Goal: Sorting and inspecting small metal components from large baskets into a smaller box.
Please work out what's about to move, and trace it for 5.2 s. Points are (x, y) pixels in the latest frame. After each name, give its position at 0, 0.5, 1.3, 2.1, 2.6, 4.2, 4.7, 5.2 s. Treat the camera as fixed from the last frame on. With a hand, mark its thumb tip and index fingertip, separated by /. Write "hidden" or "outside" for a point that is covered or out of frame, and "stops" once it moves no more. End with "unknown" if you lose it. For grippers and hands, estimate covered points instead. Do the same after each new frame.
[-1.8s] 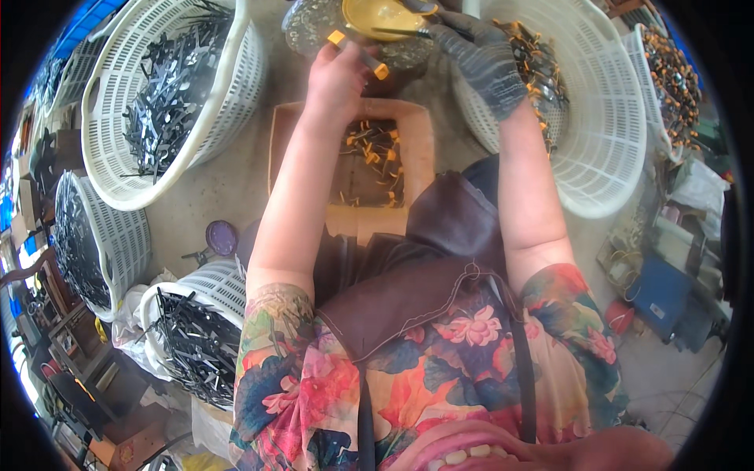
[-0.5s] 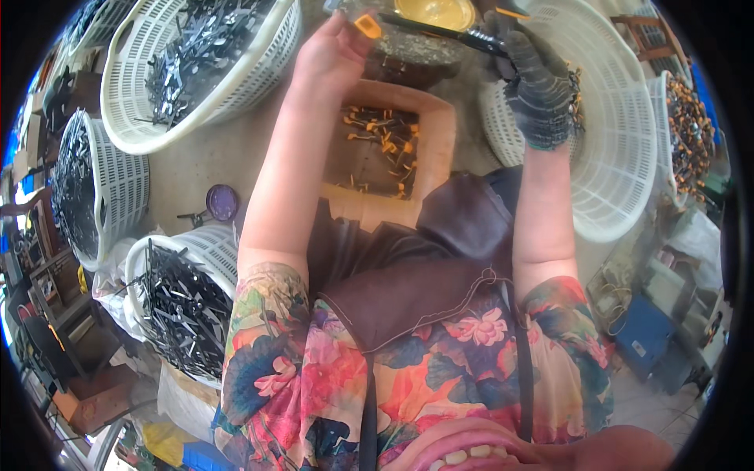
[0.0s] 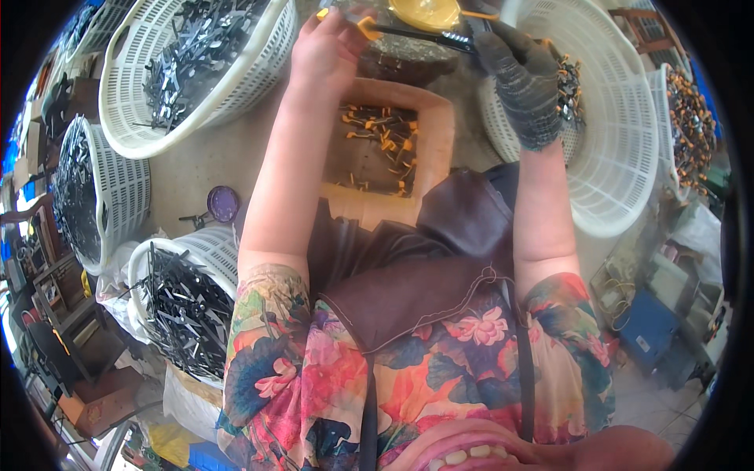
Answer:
black metal snips: (457, 42) (465, 52) (608, 100) hidden hidden hidden hidden hidden
orange and black handle grip: (349, 22) (385, 60) hidden hidden hidden hidden hidden hidden
left hand: (332, 9)/(349, 4) (319, 22)/(342, 36) (181, 79)/(190, 76) (184, 55)/(185, 50) (358, 141)/(364, 133) (388, 166)/(376, 149) (343, 154)/(341, 153) (358, 141)/(346, 135)
right hand: (479, 36)/(472, 23) (485, 18)/(470, 30) (613, 95)/(608, 93) (579, 92)/(583, 90) (385, 159)/(372, 127) unknown

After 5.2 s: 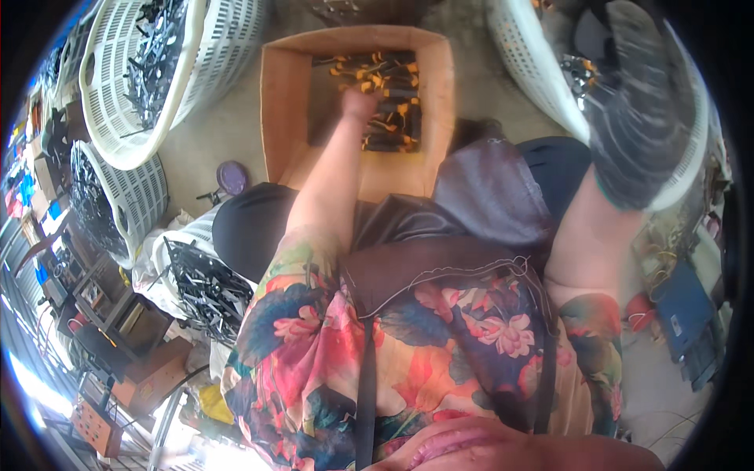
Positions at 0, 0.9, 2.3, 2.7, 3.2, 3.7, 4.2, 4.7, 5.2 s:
orange and black handle grip: (363, 88) outside outside outside outside outside outside outside outside
orange and black handle grip: hidden (316, 2) outside outside outside outside outside (333, 2) outside
left hand: (380, 88)/(367, 82) outside outside outside outside outside outside outside outside

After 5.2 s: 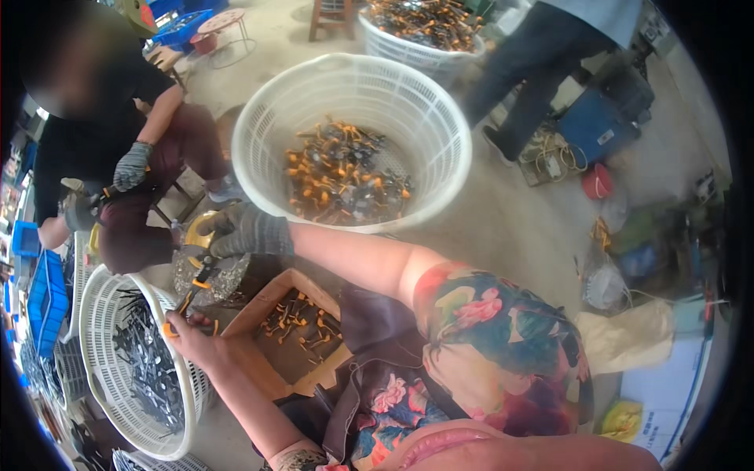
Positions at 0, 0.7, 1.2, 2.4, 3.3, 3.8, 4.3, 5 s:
black metal snips: (207, 261) (235, 201) (232, 201) (225, 242) (228, 252) (235, 260) hidden hidden
orange and black handle grip: (188, 300) (207, 166) (196, 197) (185, 209) (183, 232) (181, 245) hidden hidden
orange and black handle grip: (194, 327) (209, 286) (221, 280) (197, 290) (212, 281) (221, 291) hidden hidden
left hand: (171, 310)/(176, 307) (188, 290)/(191, 275) (206, 280)/(206, 272) (182, 292)/(186, 283) (181, 300)/(192, 293) (182, 304)/(195, 298) (160, 365)/(164, 365) (154, 362)/(156, 363)
right hand: (212, 255)/(201, 240) (236, 221)/(230, 210) (227, 206)/(222, 191) (219, 226)/(215, 221) (211, 245)/(210, 244) (214, 245)/(213, 245) (353, 145)/(354, 151) (325, 151)/(332, 150)

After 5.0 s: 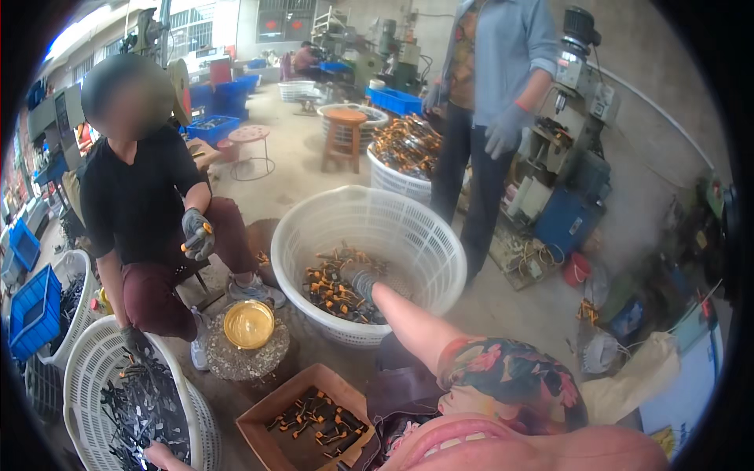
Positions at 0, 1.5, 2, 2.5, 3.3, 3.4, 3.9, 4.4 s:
black metal snips: hidden (308, 384) hidden hidden (273, 299) (270, 305) (267, 315) (271, 317)
orange and black handle grip: hidden hidden hidden (326, 433) (257, 369) (255, 365) stops
left hand: (144, 437)/(145, 439) (235, 358)/(219, 344) (331, 430)/(327, 424) (334, 443)/(333, 439) (251, 368)/(246, 361) (250, 362)/(245, 356) stops
right hand: (343, 272)/(347, 271) (314, 374)/(299, 377) (336, 281)/(322, 280) unknown

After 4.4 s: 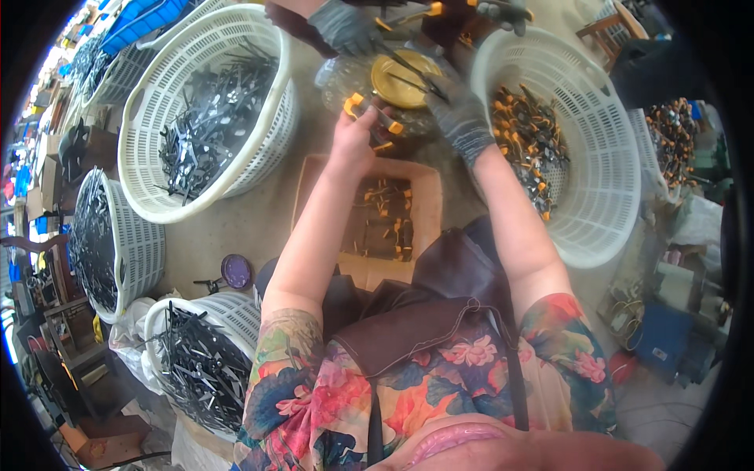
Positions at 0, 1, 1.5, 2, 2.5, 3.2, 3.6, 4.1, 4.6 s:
black metal snips: (436, 92) (446, 123) (443, 124) (426, 121) (438, 115) (458, 87) (446, 81) (437, 101) (443, 115)
orange and black handle grip: (377, 114) (347, 105) (345, 105) (370, 113) (377, 120) (441, 40) (409, 46) (434, 49) (442, 47)
orange and black handle grip: (370, 133) (340, 121) (341, 122) (347, 130) (344, 137) (363, 123) (374, 114) (375, 114) (346, 104)
left hand: (372, 108)/(372, 98) (333, 96)/(343, 93) (334, 94)/(341, 91) (345, 98)/(343, 95) (349, 103)/(343, 104) (352, 105)/(364, 101) (366, 101)/(372, 94) (367, 99)/(373, 93) (326, 95)/(344, 90)
right hand: (430, 95)/(428, 75) (450, 125)/(443, 104) (442, 131)/(438, 107) (430, 114)/(425, 100) (421, 123)/(437, 88) (451, 84)/(454, 68) (439, 77)/(441, 59) (438, 89)/(437, 80) (459, 107)/(451, 95)

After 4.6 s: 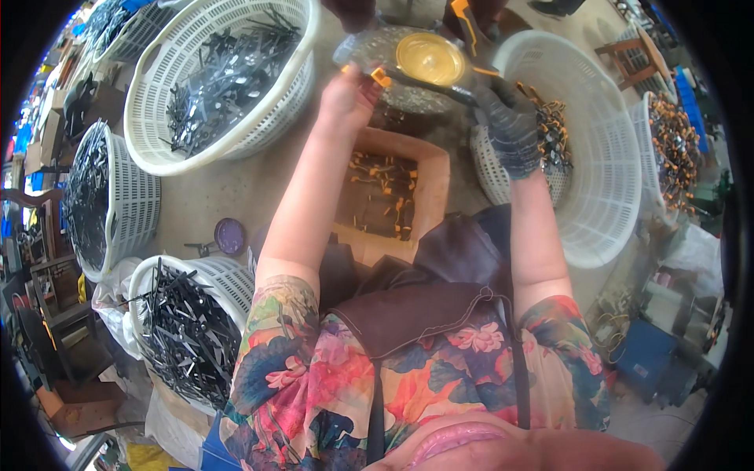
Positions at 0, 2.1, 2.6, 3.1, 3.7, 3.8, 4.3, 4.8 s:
black metal snips: hidden hidden hidden hidden (394, 150) (439, 125) hidden hidden
left hand: (350, 64)/(368, 63) (224, 101)/(224, 104) (252, 93)/(240, 94) (228, 78)/(222, 87) (380, 80)/(384, 79) (338, 90)/(349, 93) (378, 232)/(376, 221) (385, 231)/(384, 219)
right hand: (480, 89)/(473, 78) (530, 156)/(529, 153) (543, 136)/(546, 138) (522, 104)/(523, 96) (418, 145)/(408, 118) (467, 117)/(450, 106) unknown

